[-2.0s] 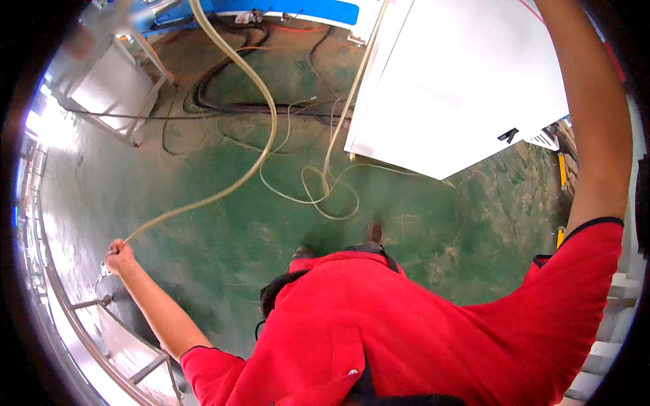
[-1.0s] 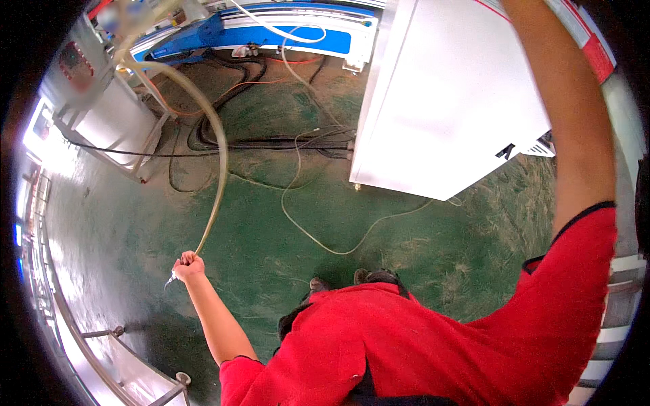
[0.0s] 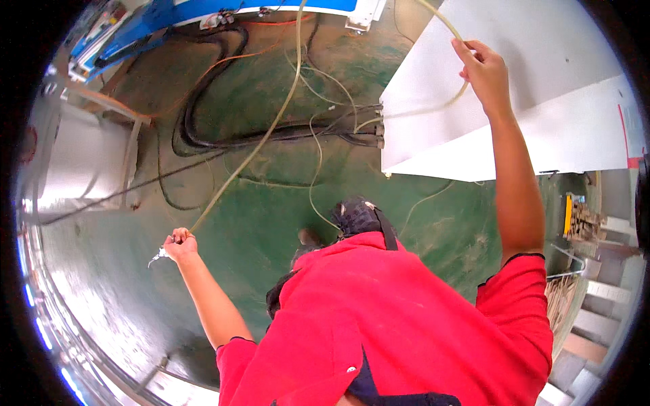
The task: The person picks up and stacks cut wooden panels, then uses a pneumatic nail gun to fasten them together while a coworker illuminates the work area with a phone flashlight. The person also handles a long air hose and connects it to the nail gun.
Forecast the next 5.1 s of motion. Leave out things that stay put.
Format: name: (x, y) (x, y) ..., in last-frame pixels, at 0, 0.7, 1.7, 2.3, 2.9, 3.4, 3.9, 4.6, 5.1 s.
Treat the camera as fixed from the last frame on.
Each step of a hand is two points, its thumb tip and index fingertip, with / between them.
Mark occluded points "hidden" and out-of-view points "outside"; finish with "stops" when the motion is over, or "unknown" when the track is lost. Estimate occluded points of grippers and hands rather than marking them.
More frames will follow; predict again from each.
silver air gun with red trigger: (162, 253) (155, 64) outside outside outside outside outside (525, 2) (551, 24)
long translucent yellowish air hose: (297, 76) (358, 11) outside outside outside outside outside (520, 21) (558, 71)
left hand: (169, 235)/(173, 239) (169, 54)/(170, 60) outside outside outside outside outside (522, 9)/(521, 10) (544, 30)/(542, 31)
right hand: (454, 46)/(458, 48) (427, 4)/(429, 9) outside/(427, 0) (445, 16)/(444, 20) (463, 0)/(464, 4) outside outside (525, 25)/(528, 26) (577, 77)/(579, 78)

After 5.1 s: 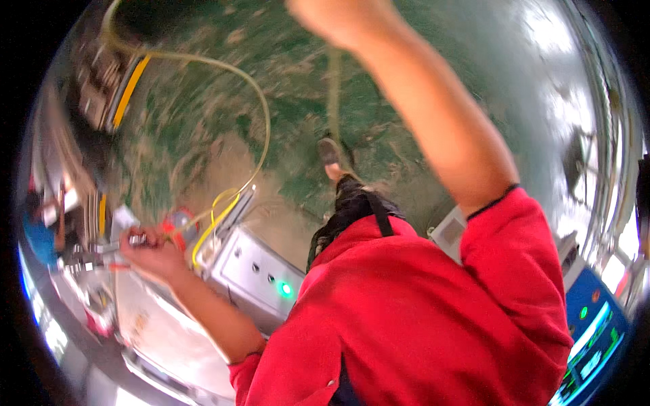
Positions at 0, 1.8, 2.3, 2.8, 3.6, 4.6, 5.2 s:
silver air gun with red trigger: (87, 258) (42, 184) (42, 227) (36, 202) (83, 85) (305, 106) (359, 141)
long translucent yellowish air hose: (249, 81) hidden (45, 154) (76, 168) (112, 149) (231, 148) (342, 237)
left hand: (122, 237)/(132, 234) (49, 169)/(51, 169) (45, 214)/(46, 213) (41, 192)/(43, 194) (87, 98)/(86, 103) (264, 115)/(264, 110) (375, 98)/(374, 97)

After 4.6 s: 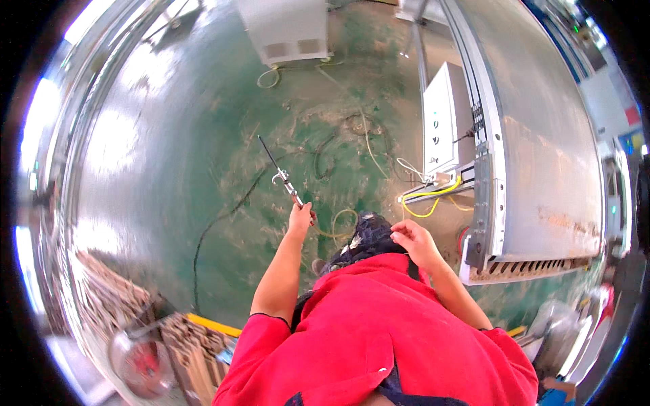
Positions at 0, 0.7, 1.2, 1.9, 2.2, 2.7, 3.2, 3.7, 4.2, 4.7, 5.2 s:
silver air gun with red trigger: (285, 182) (292, 150) (295, 133) hidden hidden hidden hidden hidden hidden hidden hidden
long translucent yellowish air hose: (347, 213) (366, 115) (369, 99) (352, 39) outside (345, 2) outside (329, 13) outside (326, 3) (339, 6)
left hand: (309, 203)/(308, 208) (259, 162)/(259, 163) (285, 150)/(287, 153) (349, 44)/(347, 49) (382, 12)/(378, 15) (351, 4)/(347, 8) outside/(340, 2) (335, 11)/(330, 15) outside/(325, 1) (328, 2)/(326, 4) (339, 5)/(339, 6)
right hand: (396, 235)/(394, 230) (418, 104)/(416, 106) (417, 66)/(416, 70) (388, 12)/(388, 15) outside outside outside (359, 2)/(359, 3) (342, 4)/(341, 6) (336, 7)/(334, 8) (351, 3)/(349, 4)

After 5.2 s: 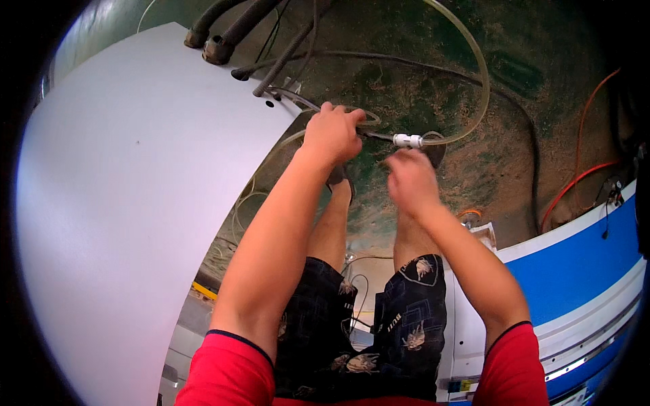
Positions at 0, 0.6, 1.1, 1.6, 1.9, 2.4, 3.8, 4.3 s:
long translucent yellowish air hose: (366, 120) (384, 96) (426, 191) hidden hidden hidden hidden hidden
left hand: (352, 137)/(356, 127) (390, 177)/(368, 155) (459, 337)/(458, 314) outside outside outside unknown
right hand: (395, 175)/(390, 161) (441, 141)/(442, 153) (449, 281)/(431, 266) unknown

